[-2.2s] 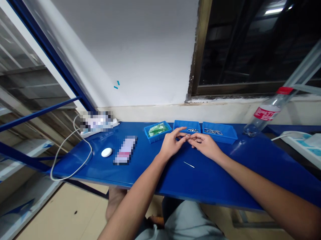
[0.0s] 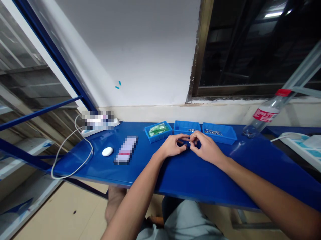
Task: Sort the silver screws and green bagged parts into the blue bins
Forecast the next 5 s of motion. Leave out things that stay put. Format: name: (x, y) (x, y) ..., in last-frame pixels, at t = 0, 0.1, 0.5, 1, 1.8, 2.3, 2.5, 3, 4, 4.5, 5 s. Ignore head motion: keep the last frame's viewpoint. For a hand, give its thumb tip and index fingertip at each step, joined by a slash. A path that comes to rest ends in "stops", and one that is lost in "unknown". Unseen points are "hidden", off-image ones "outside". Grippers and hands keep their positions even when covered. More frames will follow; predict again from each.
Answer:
left hand: (185, 147)/(192, 139) (187, 147)/(192, 141) (187, 142)/(188, 139) (187, 142)/(188, 137) (185, 141)/(183, 126) (187, 140)/(183, 123) (187, 139)/(181, 122) (190, 140)/(186, 126) (183, 145)/(188, 144) (185, 142)/(188, 140) (186, 141)/(188, 135)
right hand: (192, 144)/(192, 142) (192, 143)/(193, 140) (190, 143)/(191, 140) (188, 144)/(189, 139) (188, 141)/(187, 140) (190, 138)/(188, 141) (188, 141)/(186, 142) (189, 140)/(191, 142) (198, 129)/(196, 135) (191, 142)/(189, 140) (194, 141)/(189, 134)

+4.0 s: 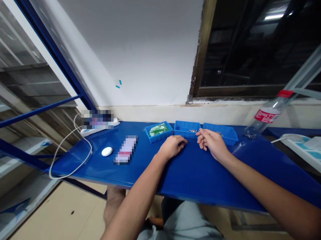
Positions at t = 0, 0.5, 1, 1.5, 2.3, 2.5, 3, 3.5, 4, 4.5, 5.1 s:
left hand: (183, 145)/(188, 144) (185, 142)/(188, 140) (187, 141)/(189, 136) (190, 140)/(190, 134) (188, 143)/(193, 129) (187, 144)/(193, 132) (191, 139)/(189, 132) (190, 139)/(191, 136) (186, 142)/(188, 140) (183, 141)/(186, 141) (183, 140)/(188, 136)
right hand: (199, 130)/(197, 136) (192, 143)/(189, 140) (195, 141)/(190, 135) (190, 142)/(188, 140) (193, 140)/(192, 144) (194, 140)/(192, 142) (189, 141)/(187, 144) (193, 136)/(191, 138) (201, 130)/(198, 135) (186, 148)/(180, 150) (191, 141)/(185, 141)

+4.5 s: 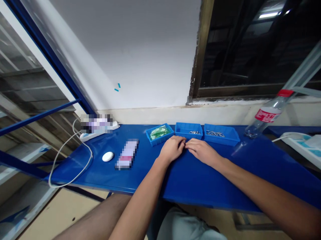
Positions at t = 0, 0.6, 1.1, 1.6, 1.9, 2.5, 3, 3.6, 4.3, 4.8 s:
left hand: (184, 143)/(188, 143) (185, 142)/(190, 138) (188, 142)/(191, 139) (187, 146)/(187, 145) (190, 146)/(189, 141) (190, 140)/(187, 136) (188, 143)/(187, 131) (190, 146)/(188, 130) (191, 148)/(192, 132) (187, 139)/(187, 132)
right hand: (188, 150)/(183, 152) (193, 143)/(187, 143) (192, 144)/(192, 146) (191, 144)/(192, 142) (193, 143)/(191, 139) (192, 144)/(189, 137) (191, 144)/(188, 140) (190, 143)/(192, 145) (190, 143)/(194, 146) (190, 143)/(189, 144)

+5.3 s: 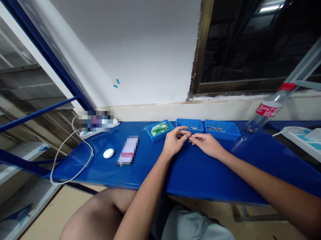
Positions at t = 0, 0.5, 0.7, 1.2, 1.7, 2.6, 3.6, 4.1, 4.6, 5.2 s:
thin silver screw: (190, 137) (199, 126) (212, 124) hidden hidden hidden hidden hidden hidden hidden
left hand: (190, 135)/(188, 128) (191, 138)/(192, 133) (194, 146)/(194, 142) (185, 143)/(192, 143) (186, 144)/(189, 145) (188, 139)/(187, 136) (190, 137)/(187, 129) (192, 138)/(188, 129) (189, 140)/(187, 127) (188, 134)/(185, 125)
right hand: (190, 139)/(189, 142) (196, 132)/(194, 134) (206, 127)/(205, 127) (207, 125)/(204, 130) (201, 128)/(198, 134) (192, 139)/(190, 139) (194, 141)/(188, 134) (194, 138)/(190, 136) (192, 138)/(191, 139) (194, 135)/(192, 139)

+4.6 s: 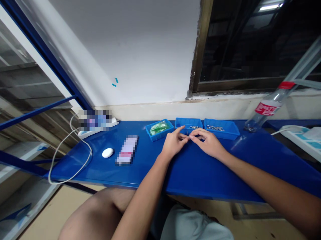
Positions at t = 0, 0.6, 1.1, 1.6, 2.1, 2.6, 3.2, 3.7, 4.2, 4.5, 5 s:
blue plastic bin: (222, 129) (222, 129) (222, 129) (222, 129) (222, 129) (221, 129) (218, 138) (198, 138) (190, 136) (185, 140) (193, 139)
bunch of thin silver screws: (215, 128) (215, 128) (215, 128) (216, 129) (216, 129) (217, 129) (211, 140) (191, 142) (190, 145) (189, 147) (187, 150)
left hand: (189, 140)/(186, 126) (188, 133)/(184, 124) (190, 135)/(189, 127) (188, 143)/(190, 138) (177, 137)/(180, 135) (184, 143)/(184, 140) (198, 157)/(189, 132) (197, 163)/(187, 131) (198, 161)/(191, 132) (197, 159)/(192, 133) (196, 155)/(192, 138)
right hand: (192, 137)/(190, 138) (193, 134)/(191, 138) (191, 136)/(191, 138) (209, 123)/(205, 127) (200, 128)/(199, 128) (224, 138)/(222, 120) (222, 144)/(216, 118) (197, 144)/(195, 111) (186, 144)/(177, 109) (182, 145)/(161, 118) (192, 147)/(170, 128)

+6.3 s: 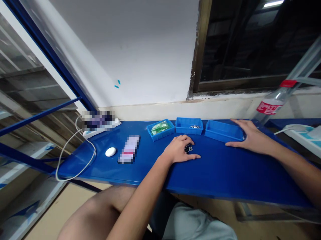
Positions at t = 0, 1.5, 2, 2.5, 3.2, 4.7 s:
blue plastic bin: (189, 126) (208, 133) hidden hidden (203, 138) (192, 137)
bunch of short silver screws: (195, 127) (214, 134) hidden hidden (194, 146) hidden
left hand: (201, 159)/(196, 146) (200, 155)/(195, 141) (202, 158)/(193, 137) (203, 161)/(192, 131) (203, 160)/(194, 133) (202, 162)/(199, 140)
right hand: (229, 142)/(230, 119) (220, 141)/(209, 119) unknown

